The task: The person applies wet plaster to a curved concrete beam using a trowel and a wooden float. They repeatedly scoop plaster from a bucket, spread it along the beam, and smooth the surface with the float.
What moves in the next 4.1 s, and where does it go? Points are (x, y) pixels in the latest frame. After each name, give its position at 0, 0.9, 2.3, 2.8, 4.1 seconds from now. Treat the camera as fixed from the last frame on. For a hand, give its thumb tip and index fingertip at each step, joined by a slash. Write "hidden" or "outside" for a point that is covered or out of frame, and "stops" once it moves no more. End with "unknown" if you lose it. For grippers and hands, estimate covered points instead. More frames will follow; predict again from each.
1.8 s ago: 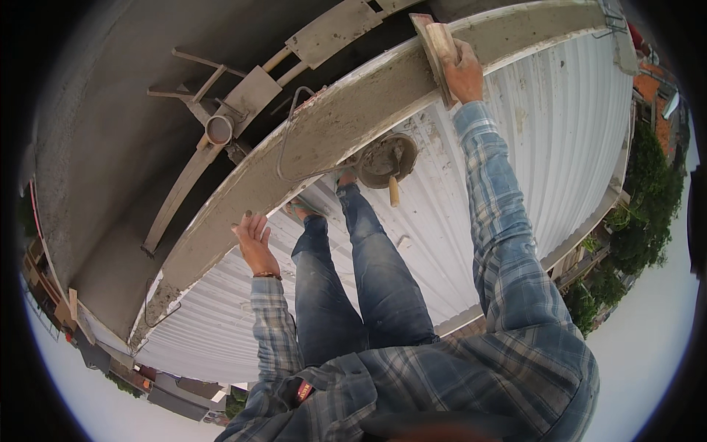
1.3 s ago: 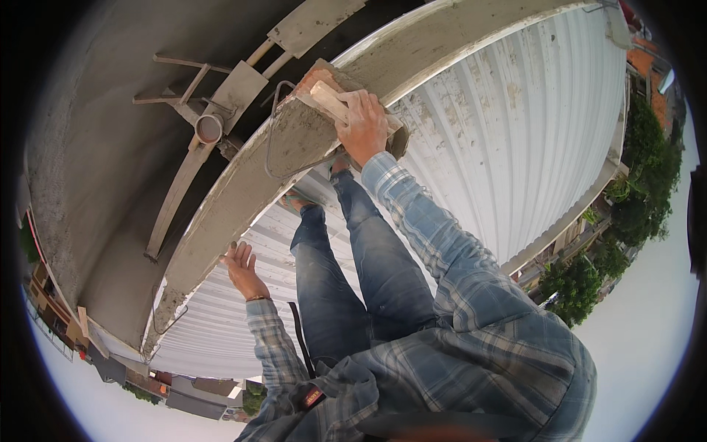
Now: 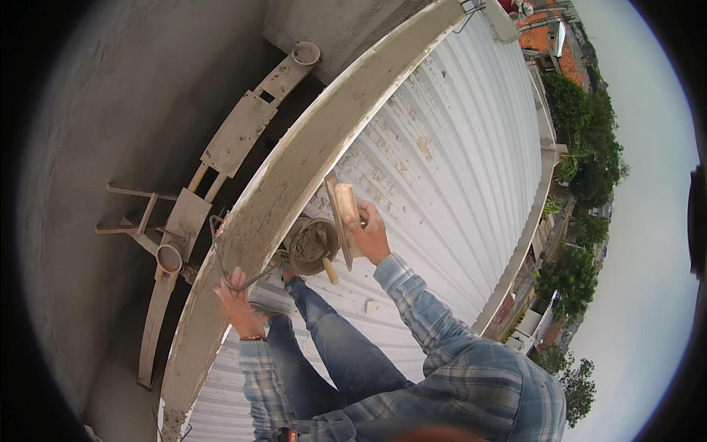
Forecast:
wooden plastering float: (342, 218) (250, 243) (246, 236) (204, 357) (214, 291)
bent rebar clamp: (222, 265) (267, 189) stops
left hand: (216, 288)/(228, 273) (227, 390)/(224, 385) (281, 429)/(279, 427) (273, 426)/(269, 422) (248, 382)/(244, 377)
right hand: (346, 219)/(352, 206) (248, 241)/(248, 220) (242, 237)/(244, 215) (207, 349)/(201, 334) (212, 287)/(196, 271)

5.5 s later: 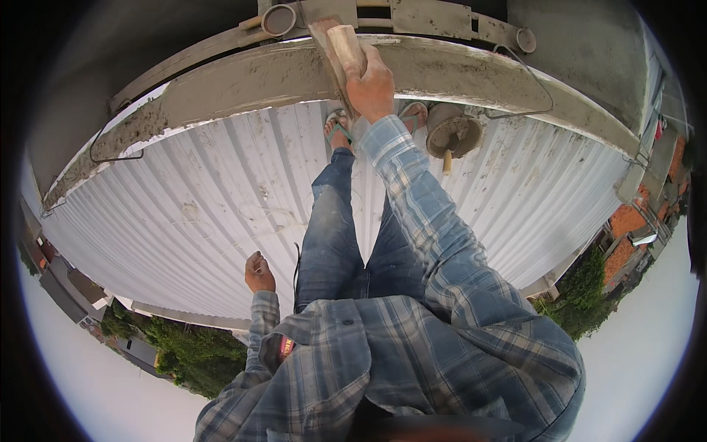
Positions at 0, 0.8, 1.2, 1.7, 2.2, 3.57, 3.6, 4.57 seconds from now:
wooden plastering float: (339, 61) (481, 71) (279, 79) (409, 68) (199, 103) (155, 114) (155, 117) (172, 87)
left hand: (264, 260)/(260, 252) (272, 265)/(268, 258) (265, 255)/(260, 247) (295, 274)/(290, 268) (311, 288)/(305, 283) (225, 280)/(223, 275) (223, 278)/(221, 274) (206, 267)/(204, 261)
right hand: (360, 62)/(373, 44) (476, 68)/(489, 61) (298, 70)/(308, 53) (406, 63)/(423, 57) (199, 89)/(207, 72) (152, 112)/(164, 96) (153, 113)/(165, 98) (176, 98)/(178, 83)

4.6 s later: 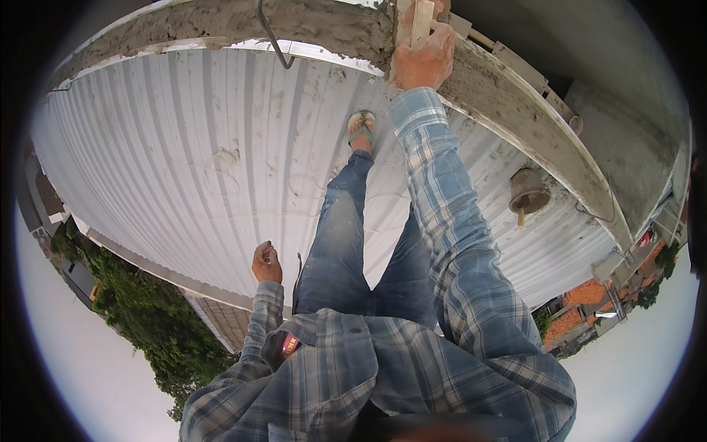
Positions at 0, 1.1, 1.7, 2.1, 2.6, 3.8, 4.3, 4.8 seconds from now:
wooden plastering float: (419, 30) (454, 87) (476, 102) (474, 126) (475, 126) (437, 63) (399, 36) (357, 20)
left hand: (273, 252)/(270, 245) (280, 264)/(276, 257) (312, 120)/(314, 112) (381, 34)/(356, 21) (376, 35)/(353, 23) (292, 183)/(293, 185) (296, 260)/(295, 255) (301, 252)/(299, 249)
right hand: (413, 45)/(435, 35) (437, 78)/(461, 73) (472, 106)/(494, 102) (472, 128)/(494, 123) (474, 131)/(493, 123) (428, 66)/(447, 53) (396, 45)/(416, 31) (364, 27)/(381, 12)

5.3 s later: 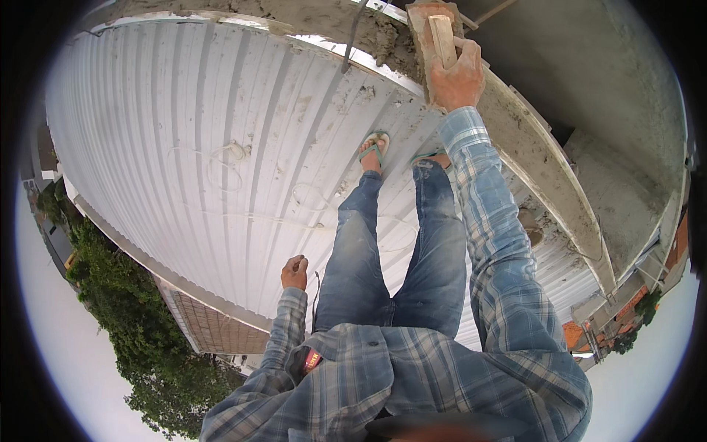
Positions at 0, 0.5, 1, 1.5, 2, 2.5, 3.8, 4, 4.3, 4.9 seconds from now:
wooden plastering float: (439, 51) (480, 107) (536, 159) (526, 146) (578, 233) (503, 122) (455, 238) (465, 241) (506, 246) (579, 222)
steel trowel with wooden handle: (513, 247) (513, 247) (513, 247) (513, 247) (513, 247) (513, 247) (513, 241) (511, 246) (526, 274) (572, 264)
left hand: (304, 260)/(300, 256) (298, 256)/(295, 251) (297, 212)/(293, 206) (310, 192)/(306, 187) (324, 203)/(318, 195) (333, 182)/(329, 172) (458, 242)/(446, 236) (471, 247)/(456, 240) (511, 260)/(497, 246) (575, 221)/(574, 219)
right hand: (435, 62)/(449, 48) (467, 97)/(485, 95) (533, 151)/(546, 156) (520, 150)/(535, 148) (581, 233)/(587, 234) (506, 132)/(514, 128) (498, 248)/(498, 251) (495, 241)/(493, 245) (502, 277)/(499, 274) (545, 271)/(547, 267)

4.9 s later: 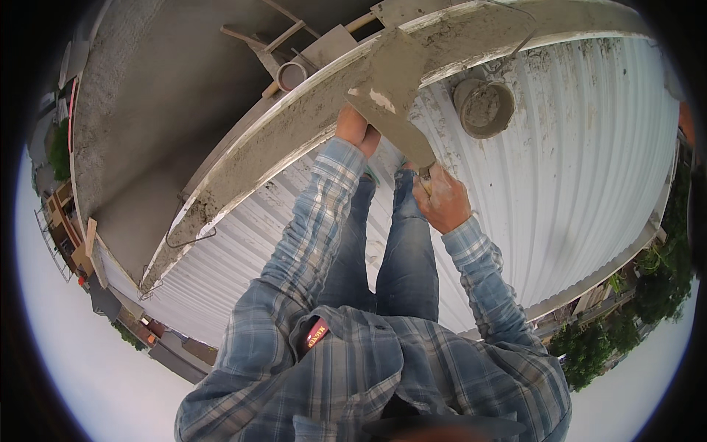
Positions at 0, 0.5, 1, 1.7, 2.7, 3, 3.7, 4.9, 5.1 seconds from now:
wooden plastering float: (387, 77) (365, 83) (380, 87) (360, 82) (372, 78) (368, 67) (361, 99) (398, 126) (435, 54)
steel trowel with wooden handle: (407, 141) (447, 70) (447, 68) (462, 81) (449, 65) (398, 90) (440, 66) (473, 118) (473, 118)
left hand: (366, 94)/(376, 87) (347, 89)/(352, 78) (368, 90)/(360, 73) (353, 92)/(348, 75) (345, 94)/(355, 89) (344, 85)/(354, 81) (341, 119)/(357, 113) (384, 164)/(411, 158) (361, 190)/(379, 192)
right hand: (417, 180)/(427, 166) (433, 118)/(442, 114) (439, 121)/(445, 115) (448, 129)/(451, 131) (431, 104)/(443, 111) (404, 141)/(416, 134) (423, 96)/(430, 102) (420, 105)/(398, 101) (437, 48)/(450, 37)

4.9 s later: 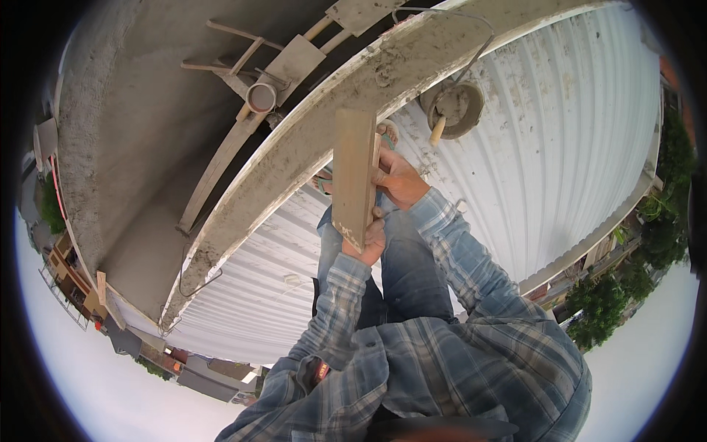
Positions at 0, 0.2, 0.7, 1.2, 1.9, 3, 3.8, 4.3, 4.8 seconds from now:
wooden plastering float: (355, 177) (379, 89) (328, 129) (298, 157) (367, 95) (320, 120) (431, 72) (426, 139) (378, 153)
left hand: (350, 210)/(374, 199) (339, 223)/(356, 220) (275, 279)/(282, 274) (278, 287)/(284, 281) (290, 293)/(296, 288) (289, 302)/(294, 296) (285, 286)/(288, 282) (267, 287)/(268, 282) (270, 281)/(272, 277)
right hand: (368, 165)/(351, 150) (379, 86)/(393, 64) (341, 121)/(350, 99) (308, 160)/(310, 139) (365, 92)/(377, 72) (325, 124)/(333, 102) (419, 74)/(442, 64) (426, 136)/(443, 125) (385, 141)/(390, 128)

